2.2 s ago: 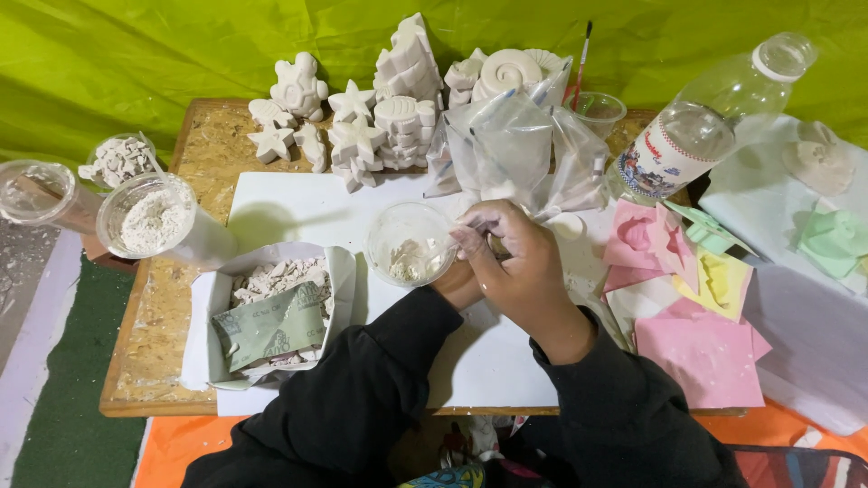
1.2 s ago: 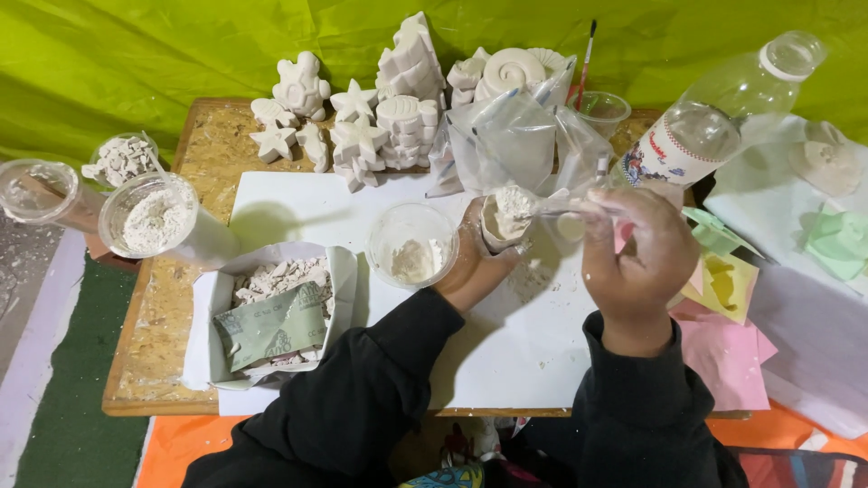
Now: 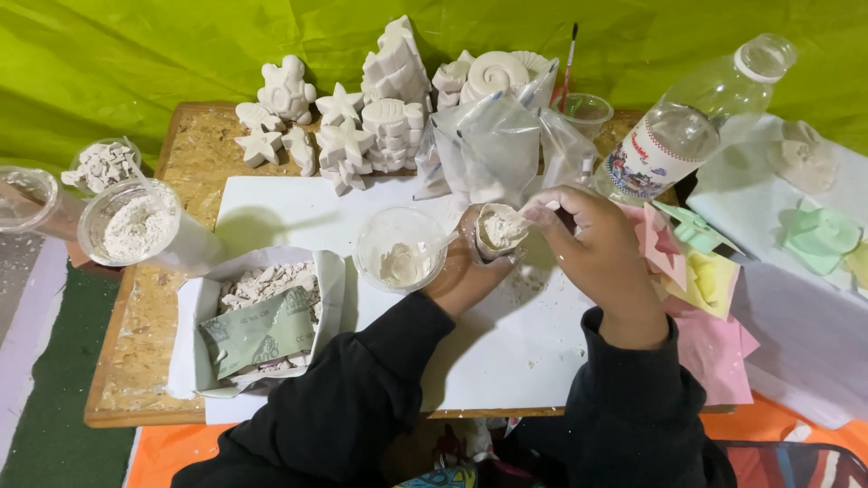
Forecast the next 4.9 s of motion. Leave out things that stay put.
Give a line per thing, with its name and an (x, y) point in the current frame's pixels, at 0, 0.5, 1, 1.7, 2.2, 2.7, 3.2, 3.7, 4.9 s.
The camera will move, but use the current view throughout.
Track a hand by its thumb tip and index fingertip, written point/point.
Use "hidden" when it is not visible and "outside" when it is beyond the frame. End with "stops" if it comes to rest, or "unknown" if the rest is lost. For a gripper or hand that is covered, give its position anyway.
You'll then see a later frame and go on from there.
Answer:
left hand: (513, 253)/(504, 203) (514, 259)/(512, 210) (517, 263)/(514, 218) (517, 264)/(508, 216) (514, 265)/(511, 223) (516, 258)/(512, 214) (519, 264)/(514, 221) (527, 255)/(521, 207) (519, 271)/(515, 228)
right hand: (529, 203)/(525, 204) (516, 213)/(514, 218) (525, 205)/(521, 212) (516, 217)/(521, 235) (520, 211)/(523, 228) (521, 211)/(517, 222) (522, 212)/(522, 225) (528, 204)/(522, 220) (510, 221)/(495, 223)

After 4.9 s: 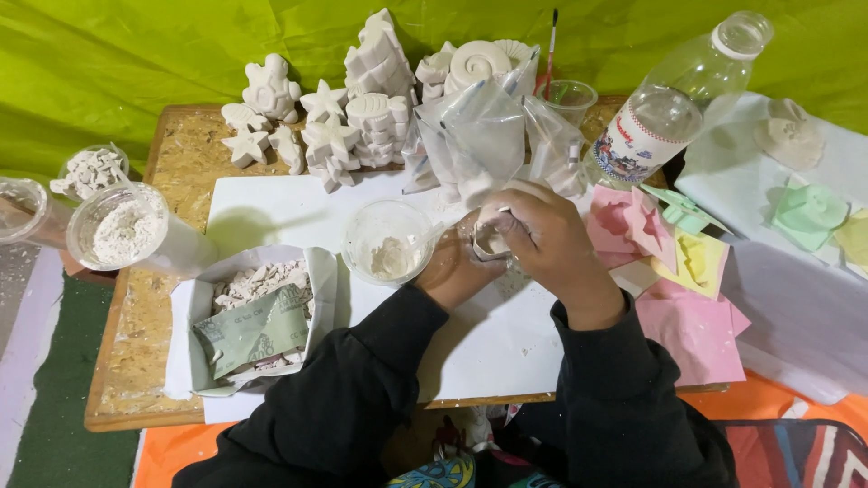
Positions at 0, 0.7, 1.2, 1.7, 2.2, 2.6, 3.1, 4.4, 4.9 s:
clear plastic spoon: hidden (496, 214) (504, 211) (498, 219) (494, 219) (508, 208) (490, 233) (495, 215) (501, 213)
left hand: (508, 260)/(503, 217) (507, 257)/(504, 218) (511, 244)/(495, 197) (505, 257)/(499, 211) (513, 254)/(507, 215) (511, 246)/(501, 201) (504, 249)/(502, 215) (501, 247)/(496, 200) (507, 247)/(501, 198)
right hand: (491, 208)/(478, 211) (503, 190)/(494, 190) (505, 184)/(506, 200) (494, 207)/(485, 215) (492, 203)/(484, 203) (510, 193)/(505, 199) (495, 217)/(486, 234) (500, 197)/(488, 202) (499, 197)/(492, 196)

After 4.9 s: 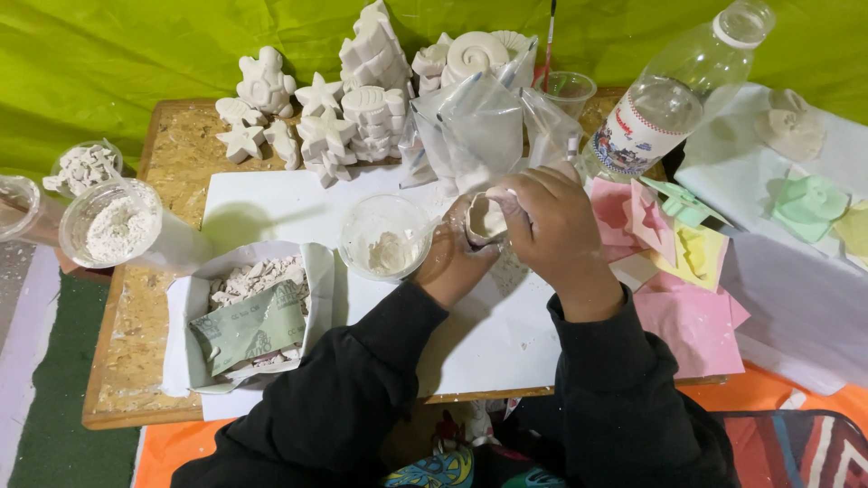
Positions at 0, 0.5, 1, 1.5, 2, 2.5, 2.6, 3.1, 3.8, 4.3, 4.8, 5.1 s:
small plaster-coated mixing cup: (486, 220) (486, 216) (486, 209) (490, 205) (488, 199) (499, 217) (505, 222) (521, 270) (516, 273) (528, 286) stops
clear plastic spoon: (498, 206) (498, 203) (501, 181) (504, 175) (492, 161) (518, 189) (527, 197) (556, 285) (551, 290) (560, 302) (562, 311) (562, 310)
pink silicone star mold: (652, 220) (652, 220) (652, 220) (647, 224) (579, 258) stops
pink silicone mold with oblong cavity: (612, 211) (612, 211) (612, 211) (609, 221) (554, 297) (557, 369) stops
left hand: (505, 241)/(498, 191) (501, 236)/(489, 188) (497, 240)/(474, 188) (506, 231)/(476, 191) (466, 207)/(480, 173) (476, 205)/(499, 197) (489, 212)/(508, 211) (521, 244)/(533, 241) (498, 256)/(514, 259) (512, 258)/(511, 252) (513, 260)/(526, 256) (520, 258)/(536, 253)
right hand: (495, 190)/(488, 189) (493, 182)/(496, 179) (567, 229)/(579, 220) (587, 217)/(602, 196) (517, 310)/(516, 307) (570, 293)/(586, 267) (577, 284)/(595, 252) (544, 296)/(547, 272) (576, 314)/(559, 299) (578, 319)/(560, 305) (582, 333)/(568, 325) (577, 329)/(557, 320)

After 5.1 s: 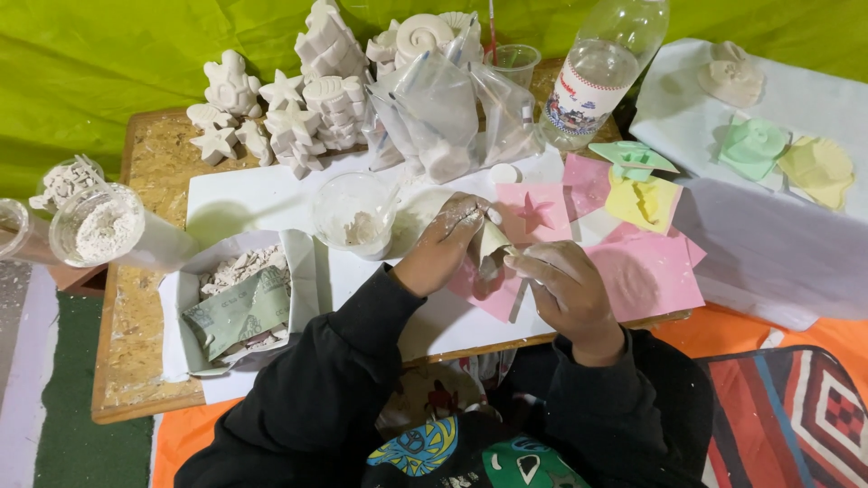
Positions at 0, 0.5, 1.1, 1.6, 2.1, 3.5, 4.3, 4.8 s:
right hand: (528, 268)/(511, 263) (536, 277)/(526, 280) (527, 275)/(512, 277) (532, 263)/(516, 260) (519, 275)/(505, 270) (542, 282)/(523, 282) (555, 270)/(546, 262) (549, 279)/(541, 269)

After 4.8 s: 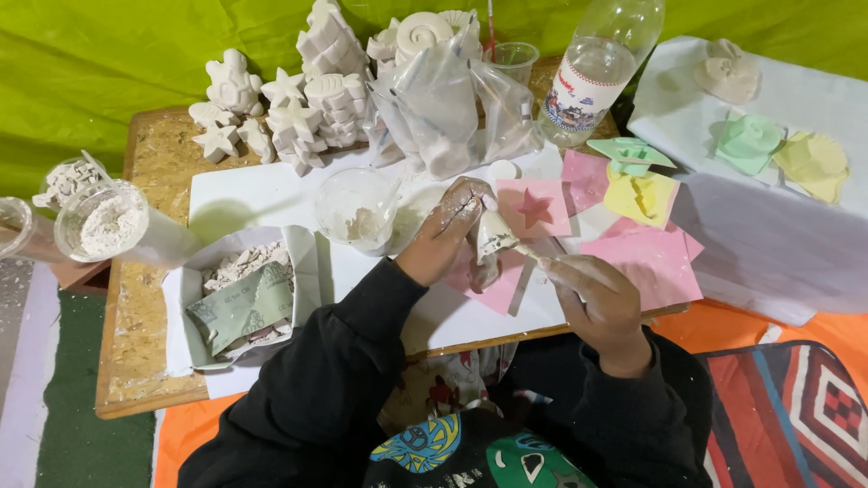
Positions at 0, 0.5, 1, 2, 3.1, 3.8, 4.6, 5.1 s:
clear plastic spoon: (532, 253) (529, 256) (522, 267) (508, 268) (507, 264) (506, 257) (499, 271) (498, 273)
left hand: (477, 201)/(496, 209) (472, 198)/(491, 208) (474, 201)/(491, 211) (463, 201)/(479, 203) (453, 208)/(465, 206) (453, 200)/(468, 199) (457, 196)/(473, 198) (460, 194)/(476, 194)
right hand: (551, 273)/(542, 264) (550, 272)/(542, 263) (556, 278)/(546, 273) (533, 278)/(524, 277) (523, 274)/(517, 265) (527, 265)/(518, 258) (522, 278)/(512, 272) (514, 276)/(507, 271)

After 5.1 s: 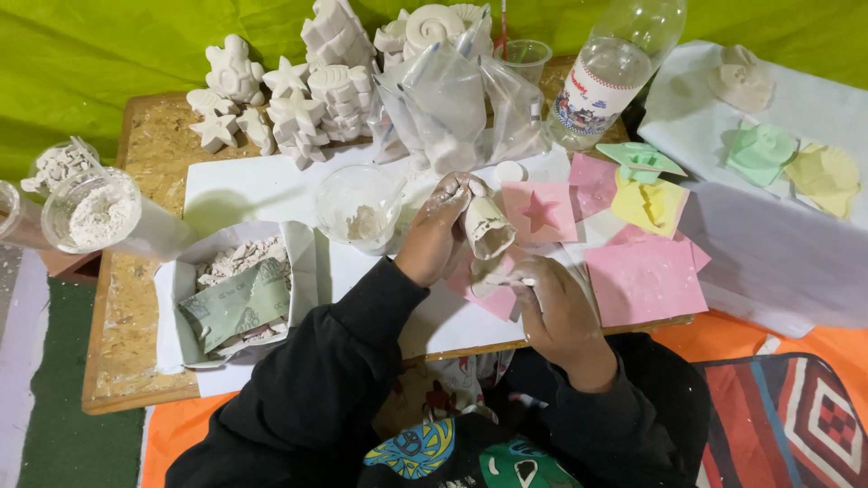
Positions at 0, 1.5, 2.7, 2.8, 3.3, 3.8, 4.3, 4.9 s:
small plaster-coated mixing cup: (488, 228) (489, 226) (503, 238) (504, 236) (501, 231) (497, 226) (488, 222) (507, 239)
clear plastic spoon: (503, 279) (535, 250) (535, 250) (534, 253) (534, 253) (536, 245) (534, 248) (528, 263)
left hand: (466, 196)/(482, 197) (469, 195)/(482, 191) (480, 204)/(495, 207) (479, 203)/(494, 206) (472, 197)/(488, 198) (467, 198)/(481, 197) (453, 192)/(467, 192) (478, 203)/(494, 210)
right hand: (519, 283)/(512, 277) (560, 261)/(546, 253) (554, 256)/(537, 251) (555, 256)/(540, 254) (564, 256)/(553, 254) (565, 255)/(555, 250) (569, 260)/(559, 257) (548, 268)/(539, 268)

